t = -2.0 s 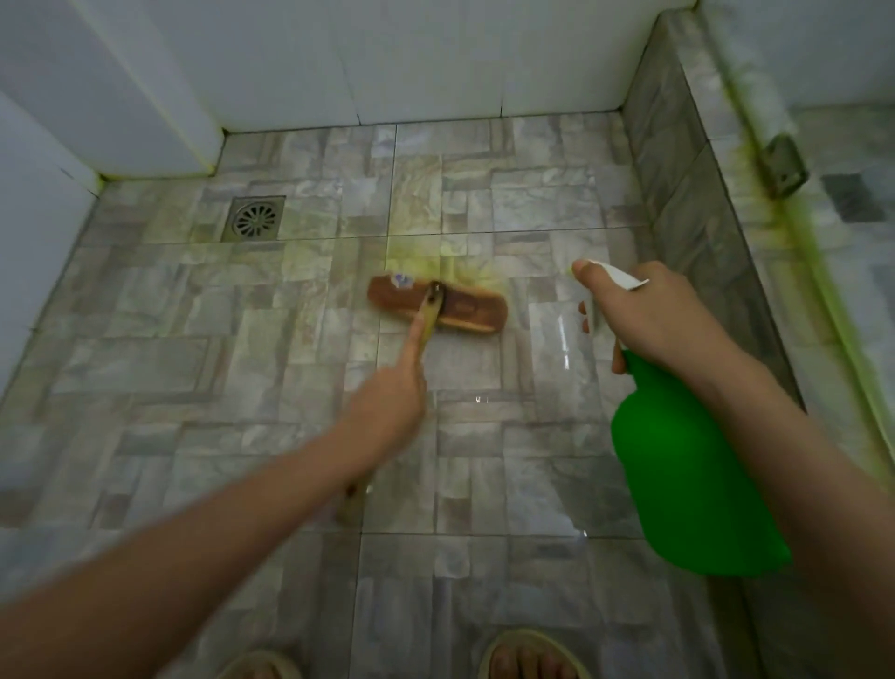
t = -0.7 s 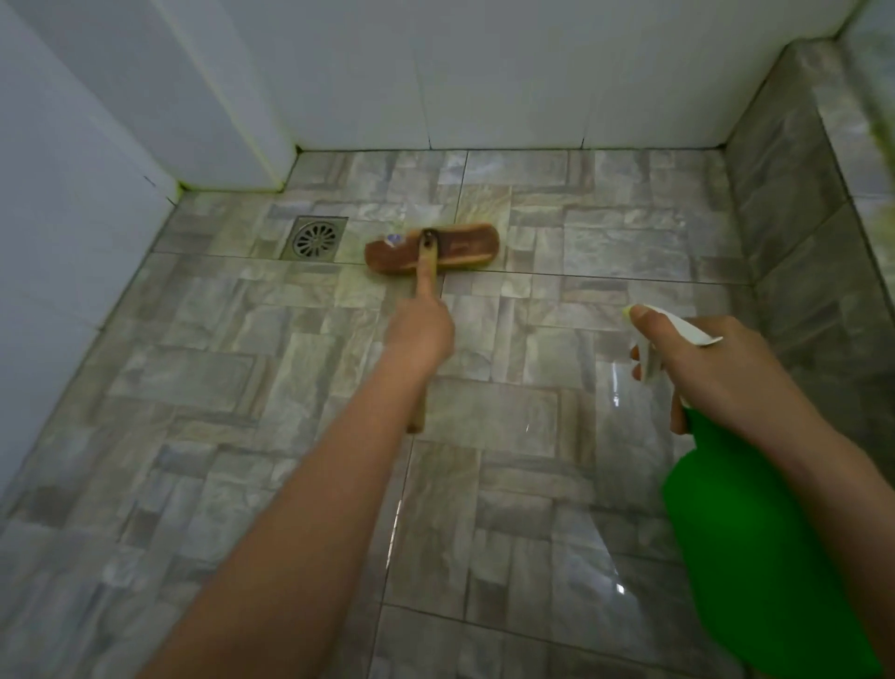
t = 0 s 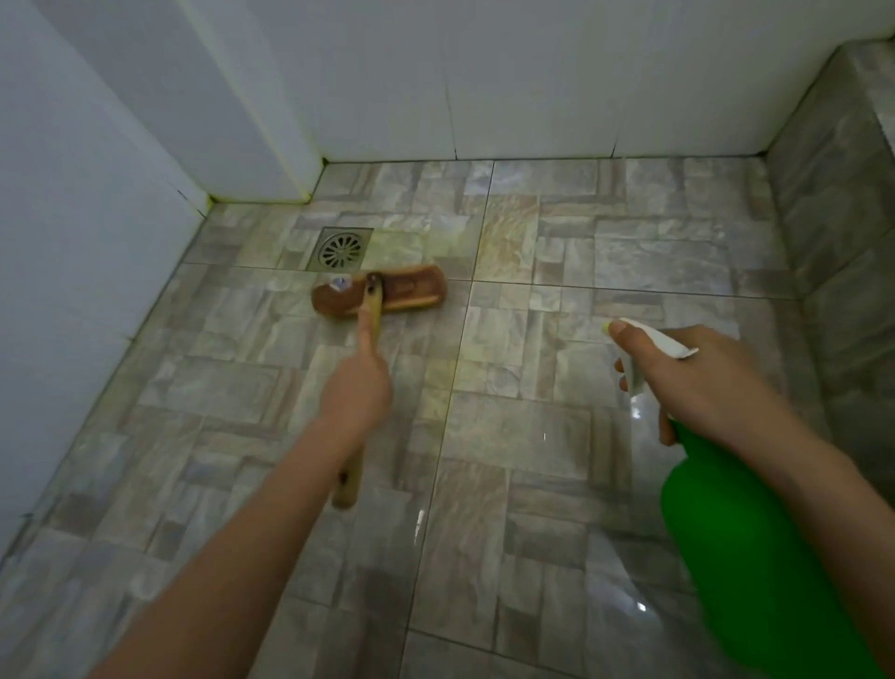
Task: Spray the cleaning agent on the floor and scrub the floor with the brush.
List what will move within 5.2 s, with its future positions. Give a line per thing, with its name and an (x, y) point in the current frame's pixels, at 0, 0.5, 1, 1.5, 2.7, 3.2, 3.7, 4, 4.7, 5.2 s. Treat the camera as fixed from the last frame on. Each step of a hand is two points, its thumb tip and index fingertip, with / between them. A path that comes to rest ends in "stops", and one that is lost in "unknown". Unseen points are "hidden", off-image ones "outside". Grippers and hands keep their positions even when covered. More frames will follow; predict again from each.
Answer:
wooden scrub brush with handle: (376, 293) (445, 291) (635, 339) (700, 273) (672, 280) (507, 275) (448, 269) (425, 236) (343, 304) (322, 293)
green spray bottle: (741, 532) (778, 516) outside outside (837, 459) (671, 383) (526, 308) (536, 326) (527, 400) (485, 375)
left hand: (374, 357)/(358, 301) (422, 353)/(419, 297) (597, 395)/(639, 330) (659, 337)/(697, 268) (603, 314)/(644, 266) (450, 318)/(482, 270) (408, 318)/(436, 265) (405, 285)/(433, 225) (324, 371)/(330, 298) (304, 364)/(300, 297)
right hand: (617, 315)/(622, 380) (672, 285)/(679, 357) (875, 286)/outside outside/(872, 412) (811, 221)/(782, 309) (600, 139)/(617, 223) (440, 63)/(474, 158) (407, 112)/(455, 192) (394, 232)/(432, 286) (368, 219)/(401, 271)

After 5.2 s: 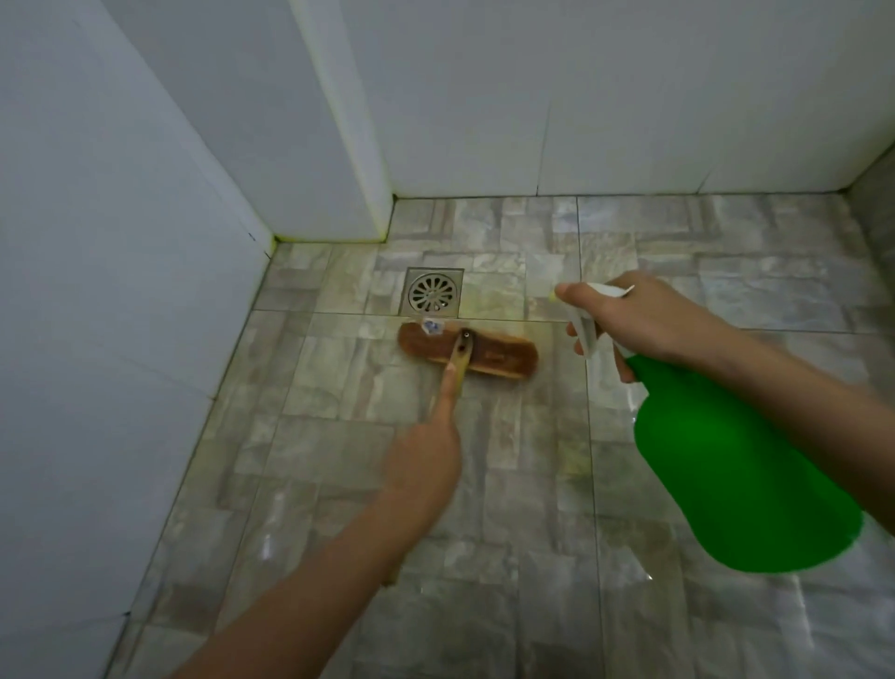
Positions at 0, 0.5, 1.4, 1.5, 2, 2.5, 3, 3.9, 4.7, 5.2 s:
wooden scrub brush with handle: (466, 350) (480, 273) (335, 290) (361, 327) (307, 298) (181, 626) (209, 539) (257, 408) (313, 290) (318, 243)
green spray bottle: (724, 451) (690, 411) (619, 413) (607, 413) (579, 432) (530, 438) (491, 446) (524, 425) (543, 397) (560, 385)
left hand: (444, 426)/(450, 357) (450, 329)/(463, 275) (337, 349)/(320, 298) (350, 400)/(340, 341) (302, 347)/(289, 302) outside/(109, 657) (142, 614)/(153, 547) (212, 459)/(210, 413) (285, 324)/(280, 292) (303, 271)/(294, 244)
right hand: (557, 283)/(576, 332) (552, 241)/(567, 289) (489, 273)/(510, 323) (478, 278)/(499, 327) (442, 295)/(467, 347) (375, 310)/(403, 357) (336, 329)/(364, 374) (368, 308)/(396, 351) (423, 260)/(447, 316) (444, 251)/(463, 306)

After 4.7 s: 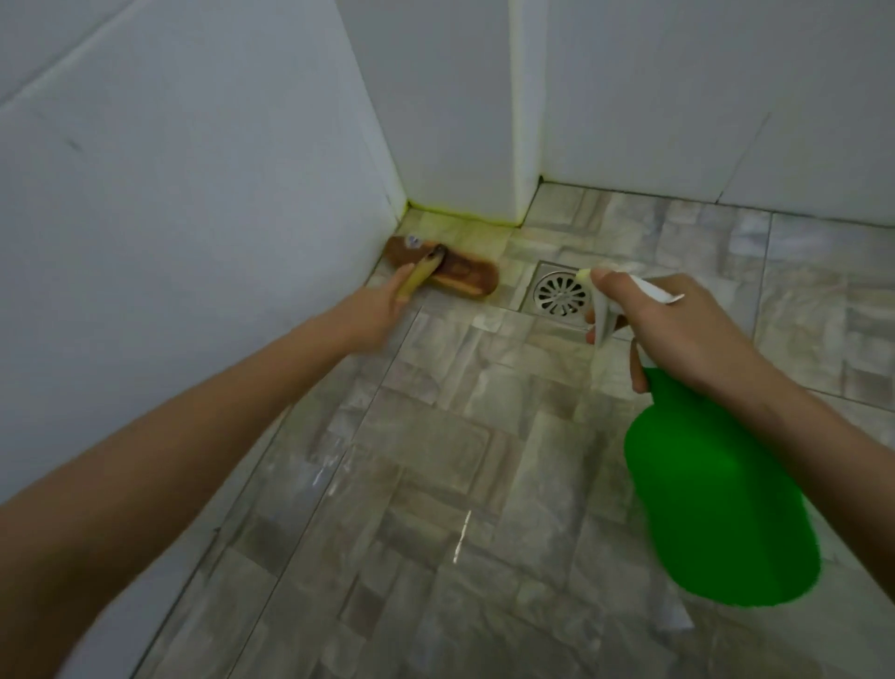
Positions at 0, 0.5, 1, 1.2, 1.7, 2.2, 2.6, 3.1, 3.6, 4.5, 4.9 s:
wooden scrub brush with handle: (439, 267) (454, 217) (483, 250) (429, 348) (391, 426) (470, 481) (533, 546) (575, 438) (591, 390) (589, 365) (562, 300)
green spray bottle: (708, 469) (735, 460) (745, 460) (727, 482) (706, 490) (758, 519) (847, 539) (862, 545) outside outside (893, 559)
left hand: (405, 297)/(406, 262) (432, 245)/(429, 214) (456, 280)/(457, 246) (389, 393)/(400, 345) (354, 489)/(357, 432) (424, 557)/(425, 488) (482, 652)/(488, 577) (533, 527)/(534, 453) (553, 466)/(555, 399) (559, 428)/(544, 416) (537, 344)/(520, 343)
right hand: (590, 265)/(594, 334) (616, 258)/(616, 326) (620, 263)/(620, 324) (600, 279)/(601, 343) (561, 296)/(572, 341) (602, 316)/(612, 363) (670, 305)/(679, 349) (689, 304)/(694, 358) (728, 304)/(729, 367) (794, 338)/(790, 402) (712, 304)/(717, 375)

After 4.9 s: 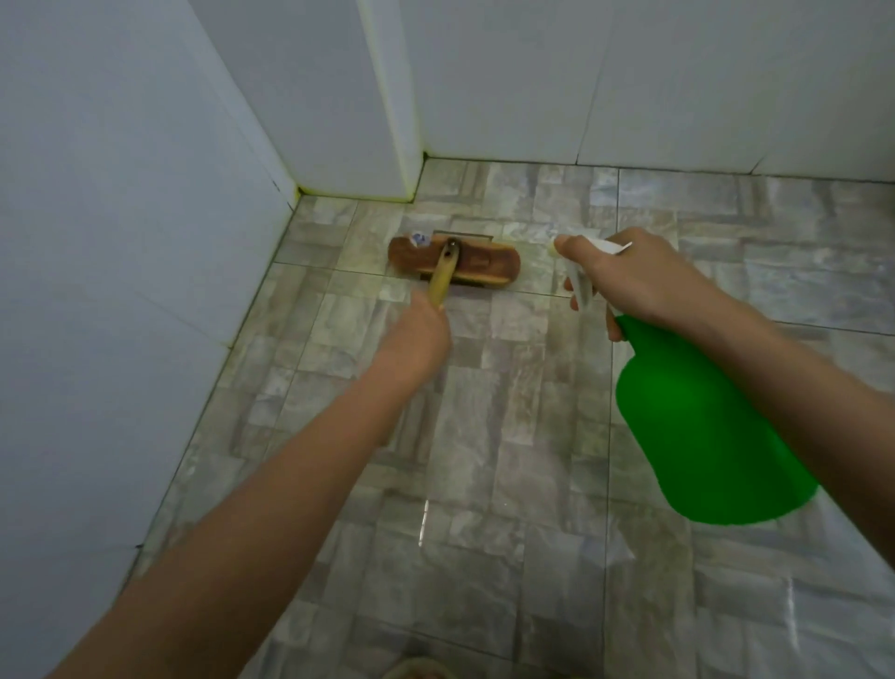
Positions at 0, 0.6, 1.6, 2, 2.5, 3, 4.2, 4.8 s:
wooden scrub brush with handle: (453, 260) (474, 174) (346, 231) (356, 241) (324, 313) (171, 619) (246, 665) (372, 470)
green spray bottle: (696, 406) (683, 370) (641, 394) (623, 388) (612, 412) (535, 429) (524, 440) (618, 433)
left hand: (436, 304)/(423, 306) (455, 213)/(448, 221) (337, 264)/(328, 286) (346, 283)/(336, 295) (299, 363)/(287, 376) outside outside (325, 541)/(306, 526)
right hand: (555, 235)/(572, 297) (572, 202)/(579, 258) (517, 234)/(534, 291) (491, 240)/(513, 292) (471, 270)/(494, 321) (369, 314)/(405, 358) (344, 350)/(388, 385) (459, 306)/(486, 355)

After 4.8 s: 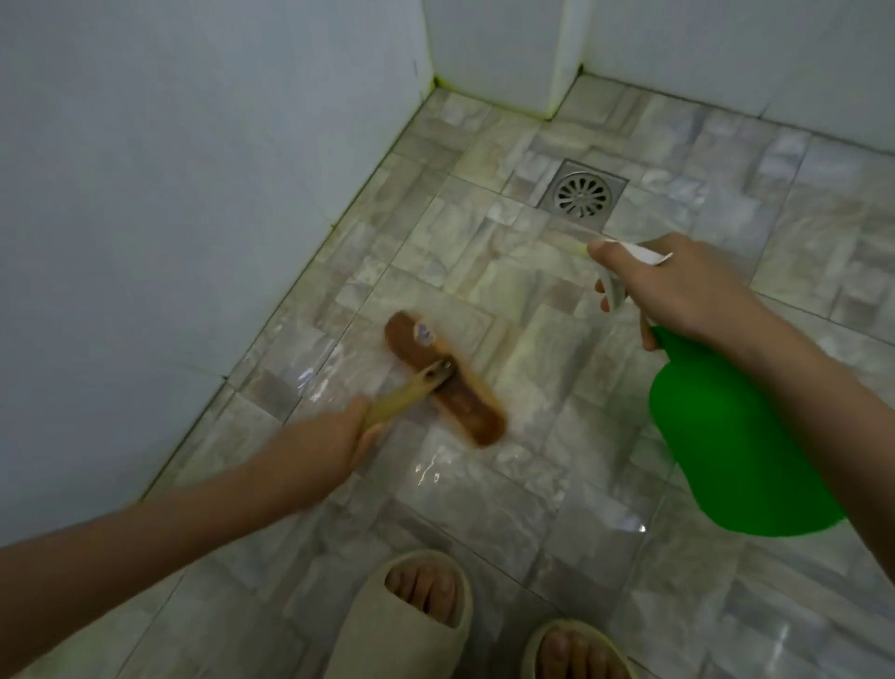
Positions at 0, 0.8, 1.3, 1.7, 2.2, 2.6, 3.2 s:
wooden scrub brush with handle: (443, 378) (555, 208) (505, 258) (643, 385) (673, 397) (703, 328) (735, 378)
green spray bottle: (727, 420) (793, 444) (863, 552) outside outside outside outside
left hand: (389, 425)/(371, 407) (518, 244)/(499, 246) (463, 305)/(441, 316) (572, 417)/(549, 406) (622, 438)/(599, 443) (648, 364)/(618, 362) (709, 445)/(690, 466)
right hand: (593, 237)/(599, 299) (705, 227)/(691, 296) (783, 320)/(768, 382) (871, 345)/(835, 405) outside outside outside

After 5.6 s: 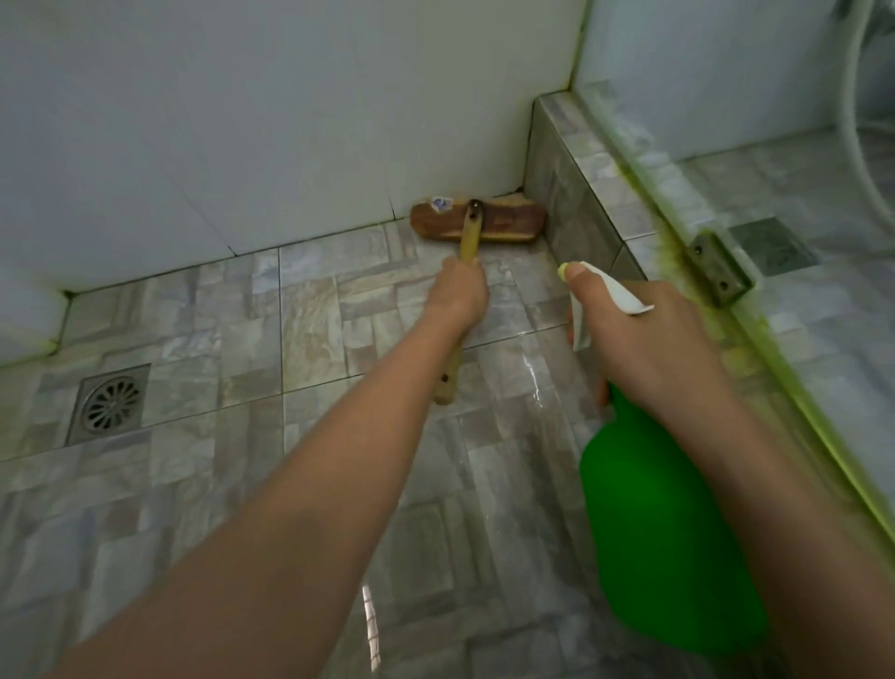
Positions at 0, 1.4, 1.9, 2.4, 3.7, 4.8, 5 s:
wooden scrub brush with handle: (477, 221) (462, 216) (315, 248) (220, 269) (220, 456) outside outside
green spray bottle: (657, 501) (584, 461) (421, 414) (330, 432) (411, 533) outside outside
left hand: (472, 257)/(462, 274) (457, 251)/(446, 267) (299, 287)/(289, 302) (200, 309)/(195, 326) (227, 530)/(233, 555) outside outside
right hand: (575, 262)/(604, 355) (495, 247)/(503, 316) (311, 237)/(350, 300) (202, 284)/(257, 333) (240, 364)/(307, 412) (208, 572)/(294, 595) (65, 626)/(189, 620)

